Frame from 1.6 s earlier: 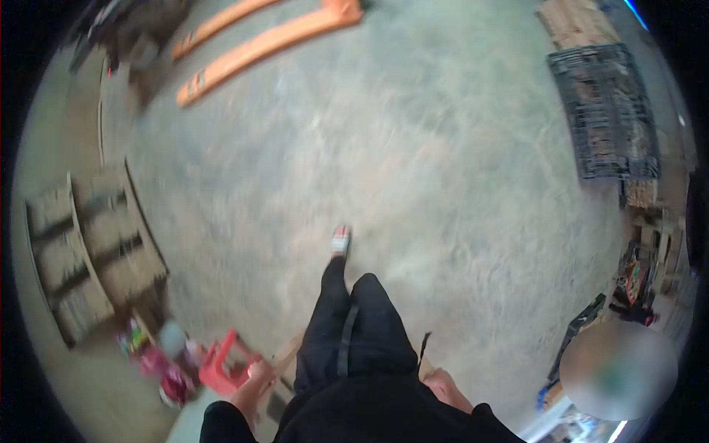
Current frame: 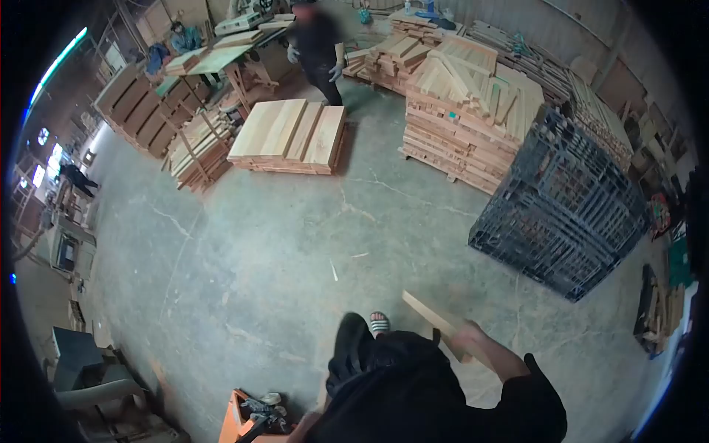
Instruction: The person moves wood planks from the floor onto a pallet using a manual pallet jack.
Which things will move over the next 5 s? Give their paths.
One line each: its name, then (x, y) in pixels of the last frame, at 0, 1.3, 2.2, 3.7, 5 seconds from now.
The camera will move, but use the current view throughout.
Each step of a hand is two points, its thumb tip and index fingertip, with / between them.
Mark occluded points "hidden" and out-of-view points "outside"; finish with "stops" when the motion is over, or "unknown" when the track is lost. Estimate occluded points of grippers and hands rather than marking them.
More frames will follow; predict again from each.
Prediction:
bundle of light wood planks: (443, 327) (334, 46) (318, 45) hidden hidden
bundle of brownish wood planks: (320, 401) (264, 95) (252, 37) hidden hidden
left hand: (325, 408)/(314, 405) (262, 95)/(259, 96) (255, 39)/(259, 36) (232, 223)/(237, 226) (423, 437)/(423, 432)
right hand: (453, 341)/(455, 332) (336, 49)/(338, 53) (368, 108)/(373, 115) (253, 172)/(256, 171) outside

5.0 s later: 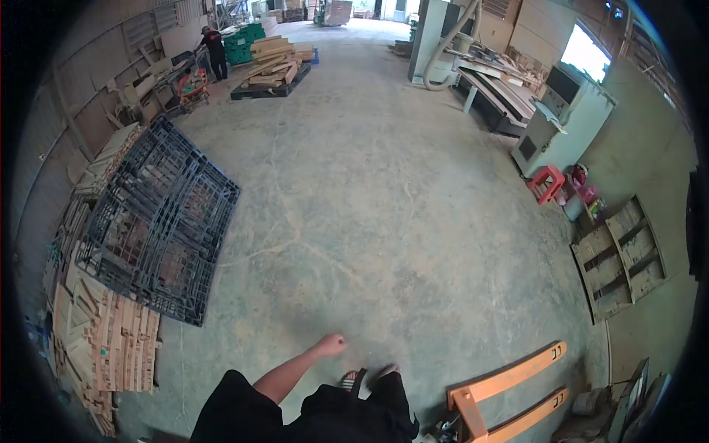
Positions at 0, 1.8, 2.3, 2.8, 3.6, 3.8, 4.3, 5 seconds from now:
orange manual pallet jack: (487, 408) hidden hidden hidden hidden hidden hidden (382, 30)
left hand: (344, 347)/(340, 348) (315, 125)/(315, 126) (312, 89)/(311, 91) (334, 49)/(334, 51) (332, 54)/(330, 56) (354, 40)/(354, 41) (365, 43)/(365, 44) (376, 31)/(376, 32)
right hand: (498, 401)/(500, 399) (384, 83)/(386, 86) (364, 61)/(366, 63) (369, 54)/(371, 56) (372, 41)/(373, 43) (374, 39)/(374, 40) (385, 35)/(386, 36) (384, 31)/(385, 32)

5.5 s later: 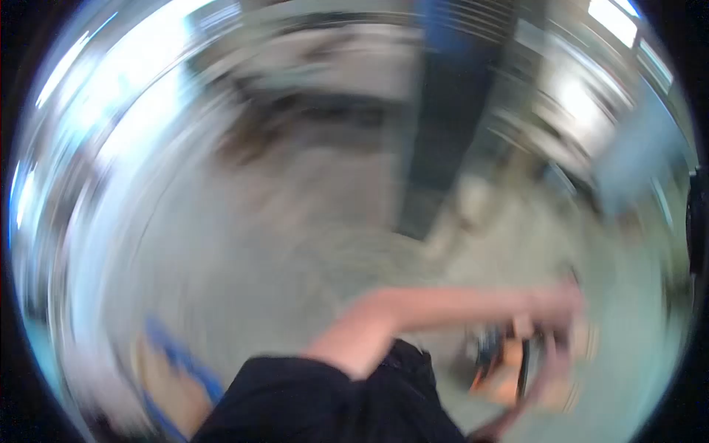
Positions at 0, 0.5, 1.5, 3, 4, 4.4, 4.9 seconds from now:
orange manual pallet jack: (512, 363) (471, 401) (209, 313) (111, 244) (100, 202) (97, 198) (91, 209)
left hand: (558, 331)/(556, 321) (560, 264)/(545, 261) (247, 193)/(262, 191) (119, 191)/(124, 192) (109, 167)/(112, 171) (97, 189)/(99, 189) (94, 191)/(96, 193)
right hand: (518, 334)/(520, 333) (511, 322)/(517, 341) (191, 283)/(204, 296) (100, 234)/(107, 242) (95, 203)/(98, 206) (89, 217)/(93, 220) (89, 222)/(91, 224)

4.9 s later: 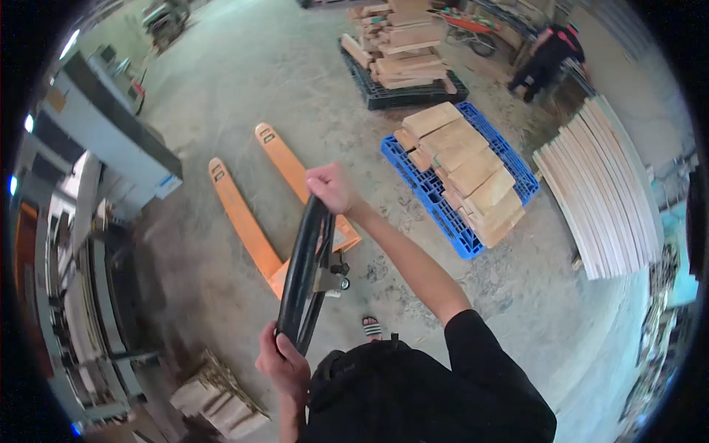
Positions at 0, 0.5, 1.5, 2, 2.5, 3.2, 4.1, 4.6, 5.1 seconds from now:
orange manual pallet jack: (301, 244) (292, 214) (168, 305) (139, 364) (95, 285) (93, 226) (88, 212) (92, 197) (96, 172)
left hand: (279, 334)/(275, 324) (280, 295)/(259, 296) (135, 353)/(135, 349) (100, 369)/(106, 368) (73, 299)/(77, 297) (75, 272)/(82, 271) (68, 267)/(72, 265) (67, 246)/(73, 247) (77, 168)/(82, 171)
right hand: (308, 183)/(319, 189) (233, 172)/(239, 177) (125, 245)/(134, 246) (108, 278)/(118, 283) (90, 285)/(96, 288) (91, 201)/(95, 201) (83, 231)/(89, 239) (86, 197)/(90, 203) (80, 202)/(82, 204)

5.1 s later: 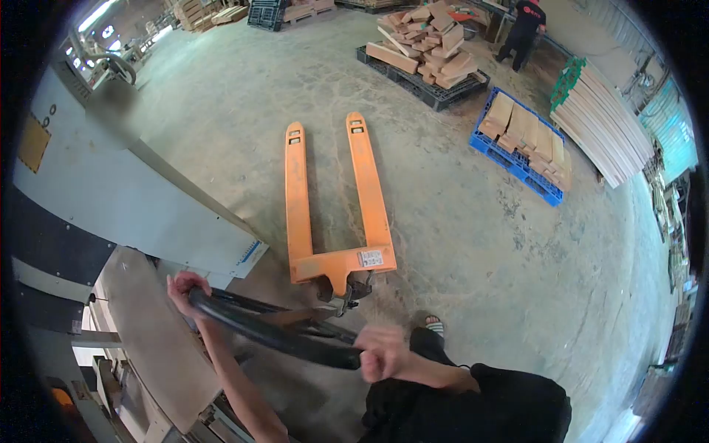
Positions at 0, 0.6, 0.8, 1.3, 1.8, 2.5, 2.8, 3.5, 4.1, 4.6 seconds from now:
orange manual pallet jack: (339, 249) (339, 88) (324, 69) (296, 26) (259, 30) (200, 40) (190, 40) (191, 30) (202, 17) (200, 17)
left hand: (165, 277)/(191, 280) (215, 148)/(227, 153) (197, 102)/(211, 103) (269, 31)/(271, 41) (196, 53)/(198, 58) (158, 54)/(162, 58) (156, 48)/(159, 52) (181, 24)/(183, 26) (192, 17)/(193, 20) (203, 12)/(203, 15)
right hand: (359, 352)/(363, 351) (359, 81)/(357, 89) (322, 70)/(321, 75) (325, 19)/(326, 20) (247, 20)/(247, 25) (198, 29)/(199, 35) (192, 28)/(192, 33) (184, 25)/(183, 29) (216, 10)/(216, 10) (193, 25)/(195, 25)

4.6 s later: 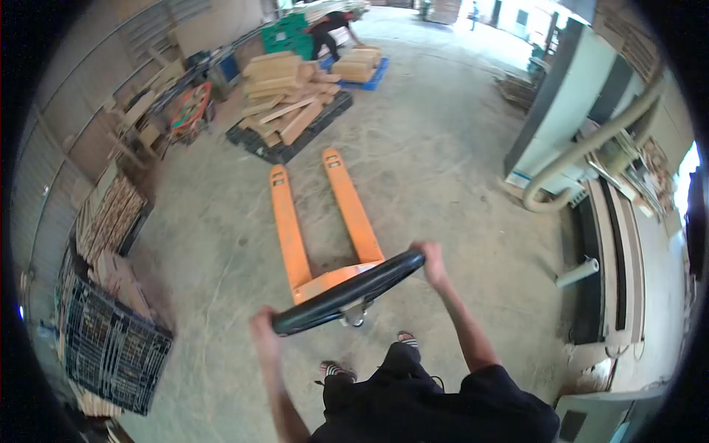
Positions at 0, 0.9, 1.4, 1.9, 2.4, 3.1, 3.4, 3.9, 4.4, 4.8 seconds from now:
orange manual pallet jack: (335, 266) outside outside outside outside outside outside outside (249, 366) (290, 250)
left hand: (258, 315)/(271, 320) outside outside outside outside outside outside (150, 409)/(146, 404) (185, 316)/(184, 310) (246, 212)/(246, 204)
right hand: (410, 243)/(404, 243) outside outside outside outside outside outside outside (248, 409)/(272, 410) (329, 274)/(343, 280)

